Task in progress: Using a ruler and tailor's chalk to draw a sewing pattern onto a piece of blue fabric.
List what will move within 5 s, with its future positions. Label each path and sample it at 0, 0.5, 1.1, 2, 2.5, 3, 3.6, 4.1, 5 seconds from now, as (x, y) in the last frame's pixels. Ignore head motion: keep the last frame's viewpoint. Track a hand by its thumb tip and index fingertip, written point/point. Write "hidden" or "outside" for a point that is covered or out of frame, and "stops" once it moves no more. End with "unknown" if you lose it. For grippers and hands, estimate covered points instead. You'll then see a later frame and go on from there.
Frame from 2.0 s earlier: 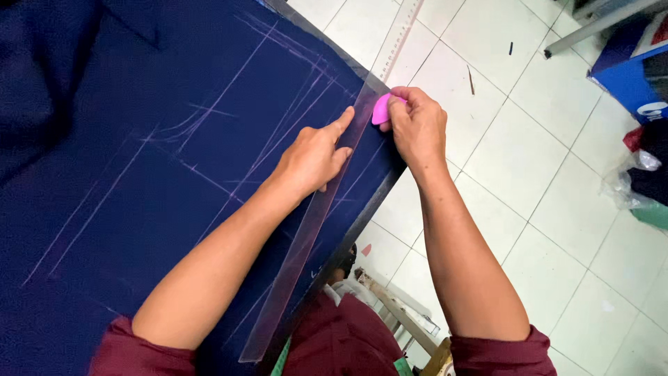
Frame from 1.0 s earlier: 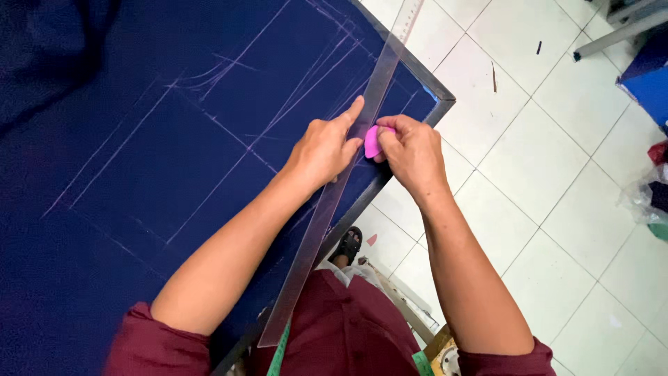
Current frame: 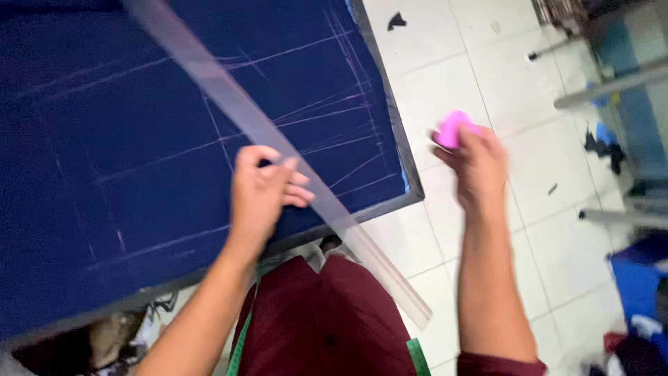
long clear plastic ruler: (282, 157) (347, 157) (346, 151) (349, 151) (353, 137) (248, 161) (28, 229) (41, 230) (56, 223)
pink tailor's chalk: (454, 129) (370, 151) (402, 189) (348, 72) (432, 214) (395, 213) (102, 223) (59, 82) (13, 72)
left hand: (294, 159)/(278, 152) (353, 152)/(337, 149) (353, 155)/(327, 119) (362, 164)/(337, 101) (368, 159)/(340, 89) (258, 176)/(222, 142) (6, 202)/outside (54, 224)/(23, 167) (76, 245)/(32, 166)
right hand: (450, 124)/(449, 128) (365, 155)/(374, 155) (403, 185)/(402, 197) (343, 73)/(355, 79) (424, 213)/(418, 217) (378, 214)/(373, 210) (101, 223)/(112, 233) (49, 77)/(59, 78) outside/(12, 70)

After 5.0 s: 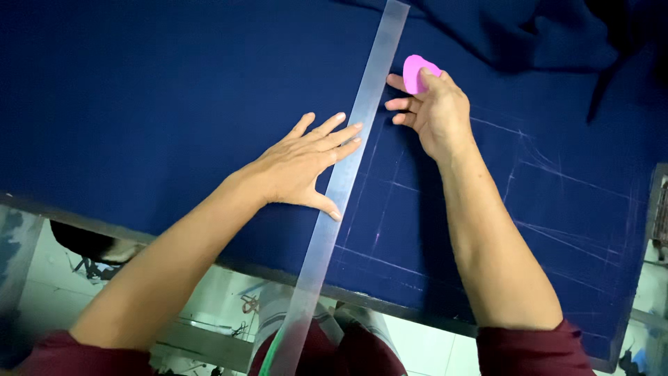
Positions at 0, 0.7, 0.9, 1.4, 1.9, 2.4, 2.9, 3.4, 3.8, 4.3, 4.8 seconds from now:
long clear plastic ruler: (338, 193) (337, 188) (338, 188) (336, 192) (334, 197) (335, 198) (349, 212) (364, 212) (367, 204) (367, 194) (365, 198)
pink tailor's chalk: (420, 75) (405, 75) (402, 75) (400, 73) (367, 177) (340, 328) (309, 341) (338, 350) (433, 132) (430, 85) (418, 108)
left hand: (338, 220)/(360, 141) (337, 207)/(356, 142) (332, 217)/(356, 143) (332, 217)/(357, 143) (338, 217)/(358, 142) (335, 215)/(358, 140) (350, 219)/(373, 146) (366, 224)/(386, 149) (367, 226)/(386, 149) (364, 221)/(386, 148) (363, 222)/(384, 149)
right hand: (423, 70)/(412, 71) (410, 70)/(414, 59) (405, 68)/(408, 59) (404, 66)/(404, 58) (364, 174)/(366, 165) (339, 328)/(329, 309) (309, 345)/(310, 346) (338, 355)/(340, 356) (428, 130)/(440, 117) (435, 76)/(436, 65) (423, 103)/(419, 99)

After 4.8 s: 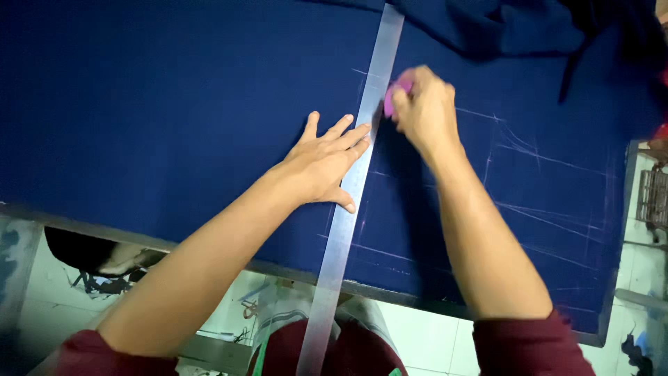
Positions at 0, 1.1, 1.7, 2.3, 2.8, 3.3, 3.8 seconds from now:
long clear plastic ruler: (352, 188) (378, 176) (461, 187) (358, 180) (323, 166) (366, 184) (366, 184)
pink tailor's chalk: (397, 98) (388, 306) (591, 278) (491, 192) (424, 189) (425, 199) (425, 199)
navy blue fabric: (329, 141) (329, 141) (329, 141) (329, 141) (329, 141) (329, 141) (342, 90)
left hand: (352, 212)/(368, 141) (343, 180)/(316, 134) (381, 201)/(365, 154) (200, 271)/(156, 276) (332, 224)/(316, 205) (274, 42)/(266, 13) outside
right hand: (402, 94)/(398, 90) (392, 309)/(387, 302) (601, 276)/(587, 289) (493, 191)/(485, 175) (427, 188)/(431, 186) (505, 94)/(533, 66) (547, 13)/outside

